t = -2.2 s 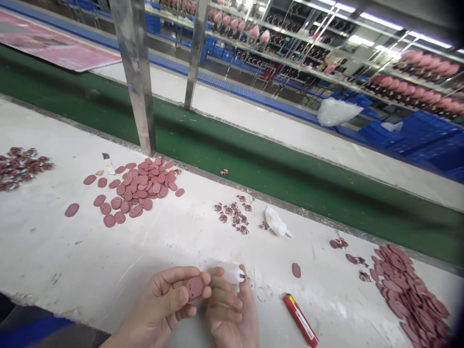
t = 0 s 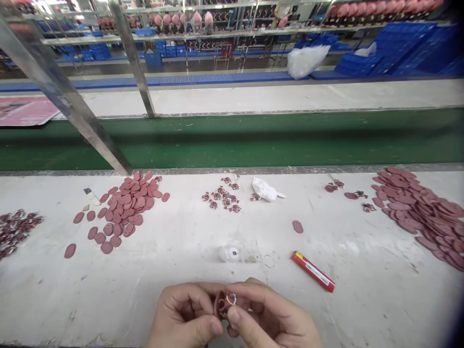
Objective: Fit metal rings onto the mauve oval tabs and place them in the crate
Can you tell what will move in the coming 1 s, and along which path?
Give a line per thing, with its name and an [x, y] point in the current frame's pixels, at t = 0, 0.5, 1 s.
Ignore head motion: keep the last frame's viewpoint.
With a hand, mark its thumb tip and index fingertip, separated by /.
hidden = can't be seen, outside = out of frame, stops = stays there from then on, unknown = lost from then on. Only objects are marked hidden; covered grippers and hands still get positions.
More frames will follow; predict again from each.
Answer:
mauve oval tab: [221, 305] [218, 297] [215, 296]
left hand: [221, 323]/[212, 320] [218, 306]/[212, 315] [212, 302]/[209, 313]

